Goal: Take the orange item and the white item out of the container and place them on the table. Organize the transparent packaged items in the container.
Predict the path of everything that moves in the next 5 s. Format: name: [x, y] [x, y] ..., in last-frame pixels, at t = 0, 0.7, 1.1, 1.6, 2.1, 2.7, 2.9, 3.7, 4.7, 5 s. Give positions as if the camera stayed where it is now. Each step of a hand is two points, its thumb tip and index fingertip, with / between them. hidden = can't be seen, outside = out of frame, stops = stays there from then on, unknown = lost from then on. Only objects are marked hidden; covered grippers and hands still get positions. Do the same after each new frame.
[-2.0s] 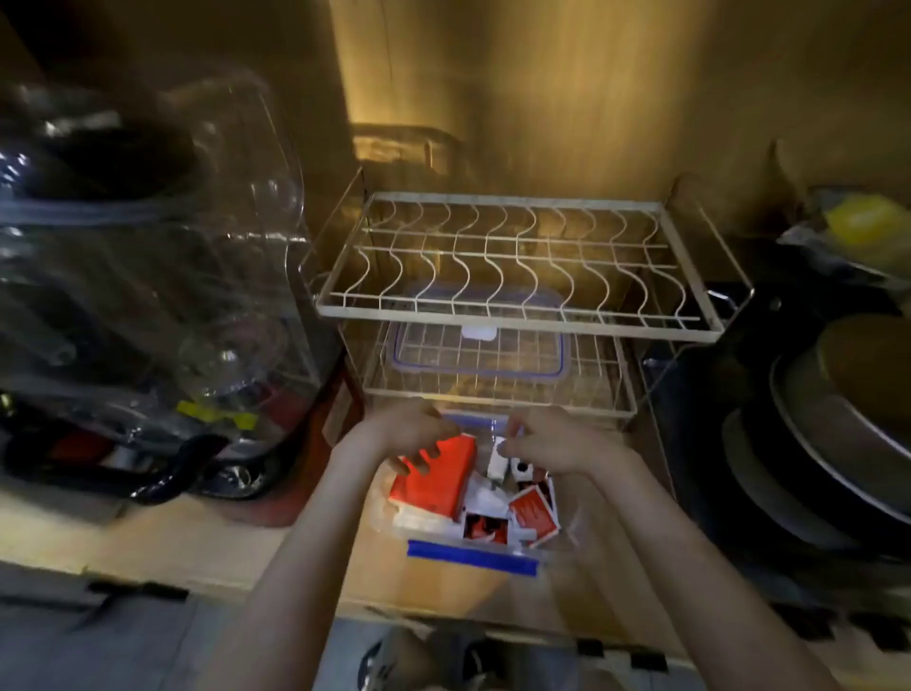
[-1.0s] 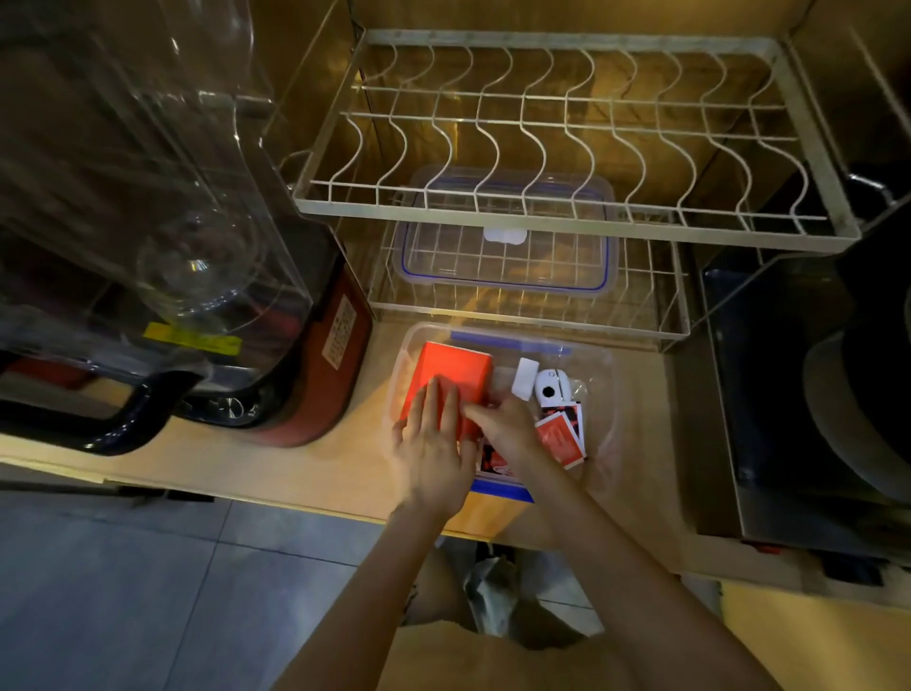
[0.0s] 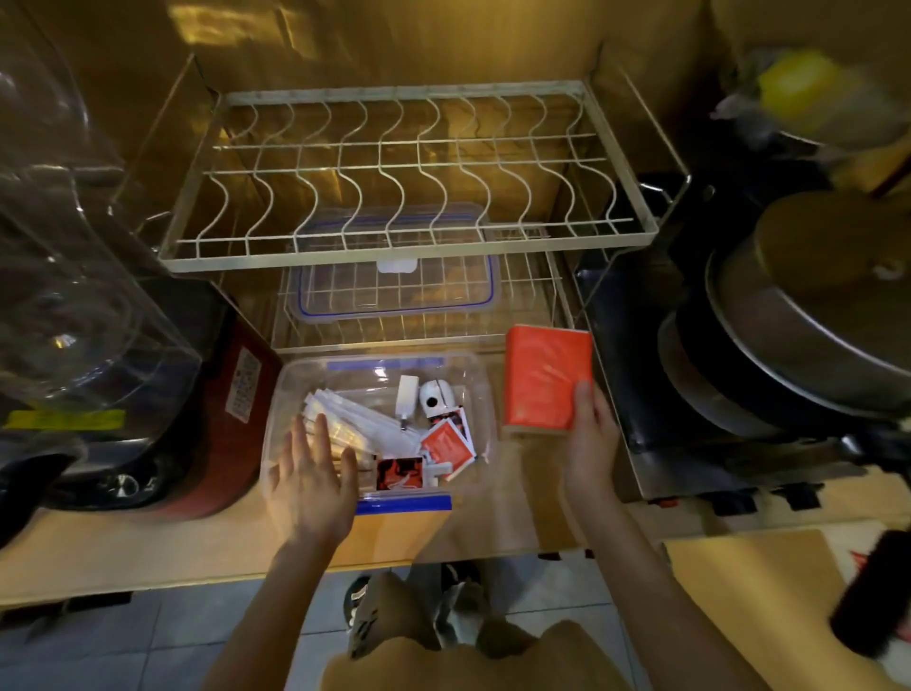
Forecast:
orange rectangular pack: [547, 376] [519, 408] [515, 401] stops
white charger plug: [407, 396] [407, 396] [395, 378] [394, 371] [538, 388] stops
red sachet with white border: [447, 446] [447, 446] [447, 446] [447, 446] [447, 446] [447, 446] [437, 430] [435, 424] [451, 458] [451, 458]
left hand: [349, 451]/[316, 414] [393, 446]/[387, 435] [403, 457]/[401, 446] [414, 469]/[402, 445] [419, 470]/[405, 440] [395, 463]/[396, 439] [389, 457]/[394, 422] [381, 429]/[396, 409] [402, 475]/[394, 453] [400, 476]/[387, 448]
right hand: [580, 379]/[574, 369] [556, 398]/[555, 386] [393, 388]/[414, 377] [401, 377]/[415, 359] [547, 391]/[559, 391] [460, 399]/[456, 390] [435, 433]/[444, 415] [453, 418]/[445, 407] [455, 422]/[443, 414] [483, 396]/[479, 391]

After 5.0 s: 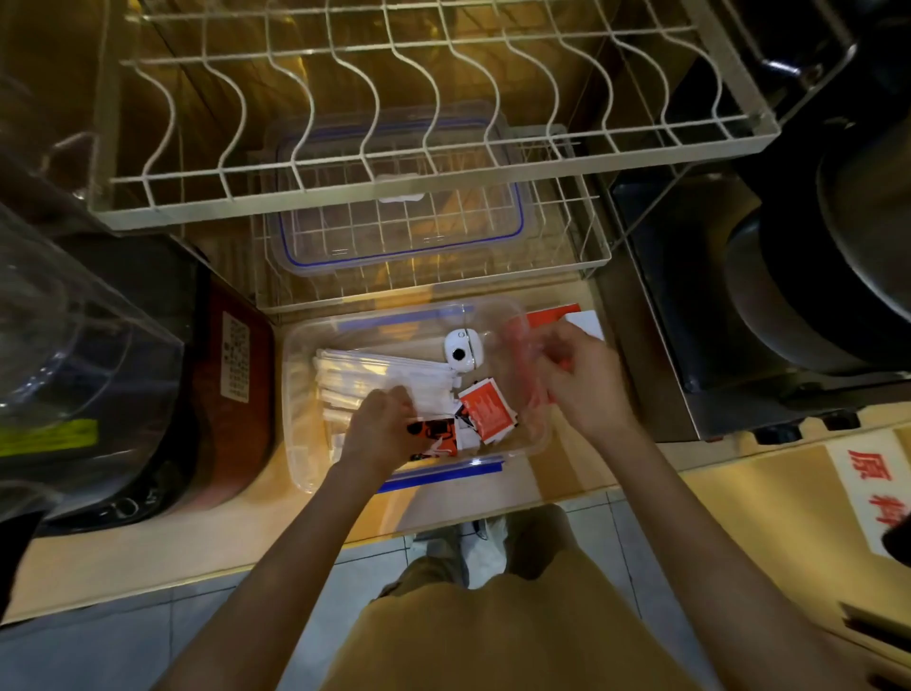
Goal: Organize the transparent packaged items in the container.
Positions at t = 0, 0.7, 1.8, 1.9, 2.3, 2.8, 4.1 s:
bunch of clear-wrapped straws: [382, 388] [382, 388] [382, 388] [382, 388] [382, 388] [382, 388] [412, 413]
red and black sachet: [433, 437] [491, 394] [508, 424] [510, 425] [522, 416] [511, 425] [461, 422]
left hand: [430, 438]/[409, 408] [476, 390]/[479, 379] [489, 415]/[486, 380] [488, 409]/[484, 377] [509, 400]/[527, 389] [490, 393]/[498, 374] [381, 398]/[394, 362]
right hand: [527, 349]/[520, 342] [527, 387]/[534, 378] [527, 380]/[535, 376] [527, 381]/[535, 377] [530, 387]/[536, 376] [531, 390]/[537, 383] [477, 390]/[459, 377]

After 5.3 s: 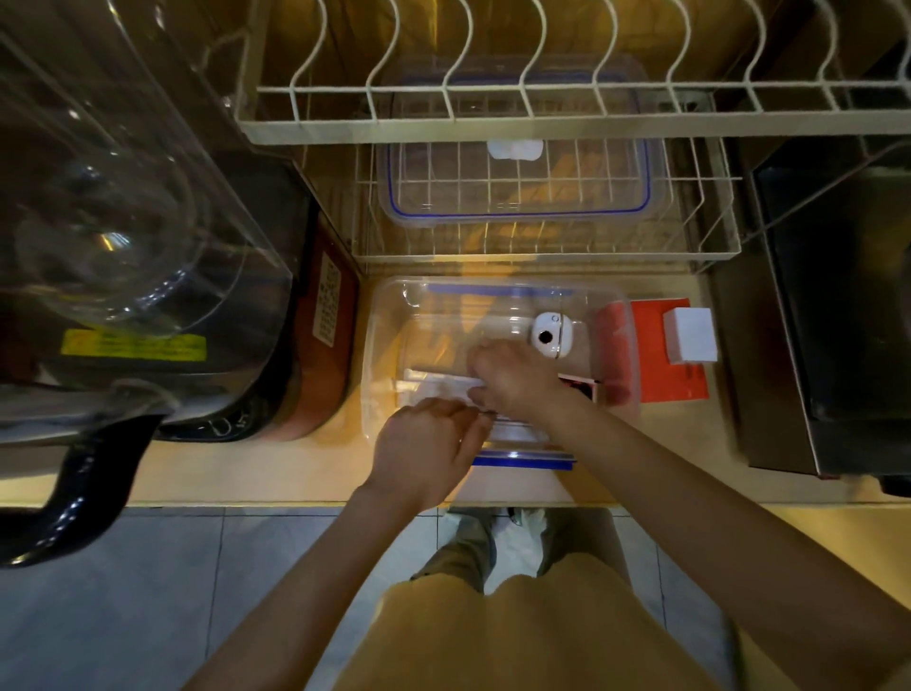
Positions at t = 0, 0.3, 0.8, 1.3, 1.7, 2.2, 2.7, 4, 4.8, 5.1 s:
bunch of clear-wrapped straws: [455, 396] [448, 396] [490, 422] [478, 427] [496, 416] [488, 413] [489, 415] [491, 418] [487, 419] [480, 412]
red and black sachet: [576, 389] [576, 389] [576, 389] [576, 389] [572, 432] [572, 440] [572, 446] hidden [580, 462] [583, 438]
left hand: [484, 413]/[480, 426] [482, 415]/[478, 429] [475, 417]/[465, 435] [471, 427]/[458, 416] [480, 426]/[470, 391] [480, 419]/[465, 412] [482, 418]/[463, 411] [485, 418]/[469, 399] [480, 418]/[460, 423] [481, 417]/[470, 406]
right hand: [469, 381]/[474, 364] [463, 382]/[468, 375] [473, 340]/[467, 337] [472, 420]/[469, 423] [555, 383]/[544, 396] [528, 387]/[524, 420] [549, 400]/[530, 404] [527, 384]/[519, 404] [532, 384]/[530, 407] [485, 409]/[471, 409]

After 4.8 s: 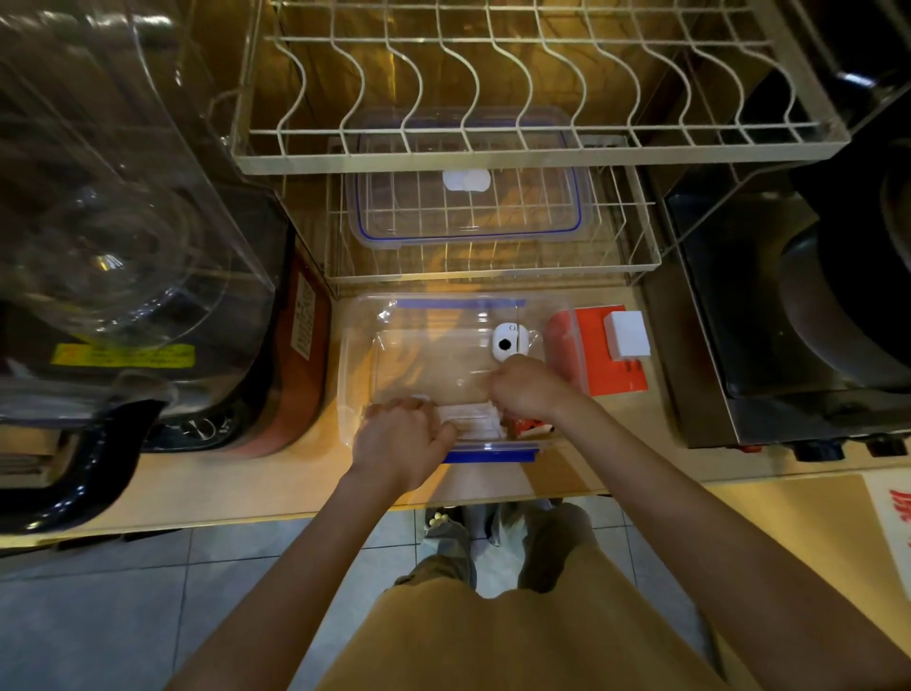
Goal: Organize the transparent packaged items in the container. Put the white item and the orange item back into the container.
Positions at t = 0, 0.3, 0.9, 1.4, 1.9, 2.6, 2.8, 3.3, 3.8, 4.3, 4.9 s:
white charger plug: [626, 333] [626, 333] [626, 333] [626, 333] [626, 333] [626, 333] [626, 333] [626, 333] [621, 329] [515, 347] [490, 349]
bunch of clear-wrapped straws: [455, 422] [449, 416] [460, 426] [459, 427] [460, 424] [394, 428] stops
red and black sachet: [528, 425] [530, 404] [530, 404] [530, 404] [530, 404] [556, 403] [550, 407] [543, 413] [547, 410] [534, 416] [534, 416]
white earbud case with black dot: [510, 342] [510, 342] [507, 343] [507, 341] [527, 337] stops
left hand: [449, 417]/[431, 426] [449, 416]/[439, 410] [454, 426]/[443, 401] [451, 423]/[446, 392] [453, 422]/[444, 396] [532, 404]/[534, 376] [532, 408]/[531, 371] [525, 403]/[542, 387] [536, 397]/[534, 382] [498, 411]/[488, 411] [492, 415]/[483, 411]
right hand: [494, 384]/[492, 402] [452, 407]/[440, 412] [500, 361]/[495, 323] [522, 360]/[520, 318] [546, 355]/[533, 339] [617, 338]/[641, 297] [618, 343]/[637, 305] [582, 365]/[577, 364] [612, 337]/[638, 312] [498, 354]/[524, 337] [480, 363]/[496, 341]

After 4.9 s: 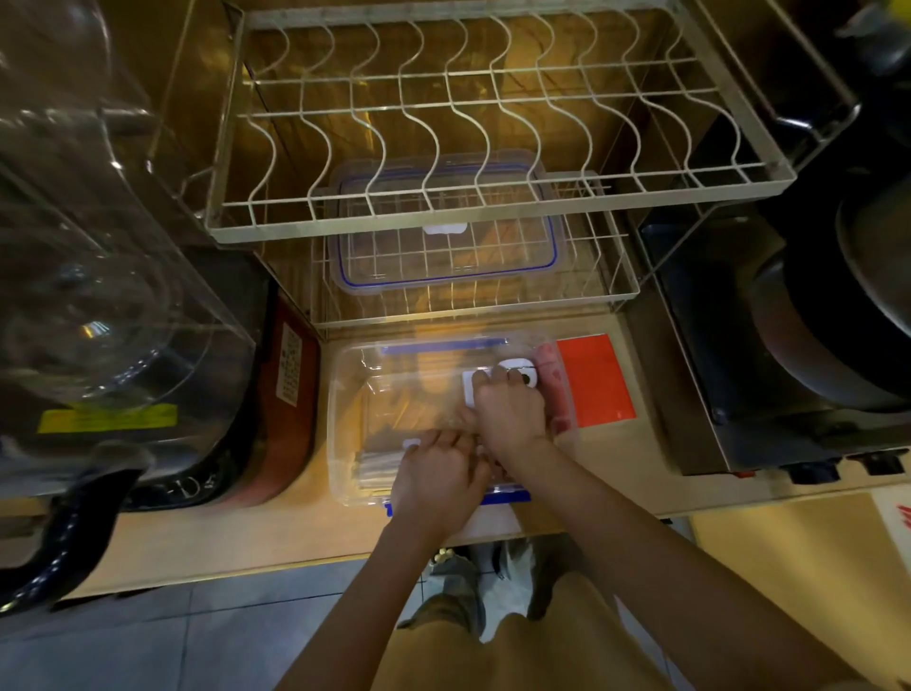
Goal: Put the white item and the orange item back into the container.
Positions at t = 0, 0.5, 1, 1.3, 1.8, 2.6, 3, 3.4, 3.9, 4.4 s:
orange rectangular pack: [588, 380] [588, 380] [587, 376] [585, 375] [588, 377] [597, 343] [439, 395] [428, 397] [422, 397] [417, 393]
left hand: [480, 452]/[472, 448] [480, 453]/[474, 447] [480, 452]/[475, 443] [482, 455]/[475, 442] [461, 466]/[455, 422] [456, 472]/[451, 437] [432, 453]/[394, 354] [435, 437]/[410, 341] [421, 434]/[399, 344] [415, 425]/[396, 352]
right hand: [467, 399]/[482, 376] [494, 392]/[489, 378] [602, 369]/[616, 337] [566, 399]/[617, 377] [576, 399]/[604, 341] [577, 372]/[634, 307] [461, 451]/[437, 336] [429, 442]/[425, 345] [426, 439]/[422, 350] [465, 415]/[460, 364]

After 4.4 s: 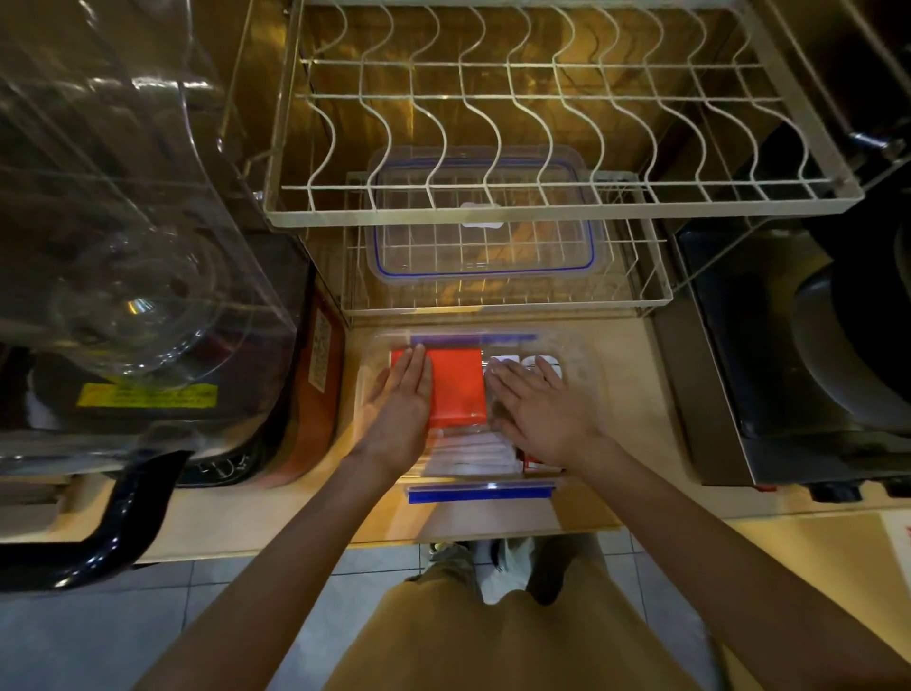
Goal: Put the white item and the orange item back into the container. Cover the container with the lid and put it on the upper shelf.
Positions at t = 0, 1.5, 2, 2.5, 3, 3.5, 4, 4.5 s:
red and black sachet: [531, 460] [543, 445] stops
clear lid with blue seal: [483, 217] [483, 217] [483, 217] [481, 215] [505, 278] [521, 343] [522, 415] [486, 391]
left hand: [439, 418]/[425, 344] [454, 444]/[447, 451] [434, 273]/[440, 266] [374, 254]/[361, 266] [395, 318]/[401, 314] [378, 365]/[428, 421] [409, 472]/[439, 420] [378, 381]/[369, 373]
right hand: [491, 412]/[487, 360] [546, 412]/[521, 409] [629, 261]/[621, 256] [592, 250]/[592, 263] [637, 340]/[618, 327] [694, 394]/[680, 370] [697, 366]/[687, 338] [600, 366]/[594, 340]

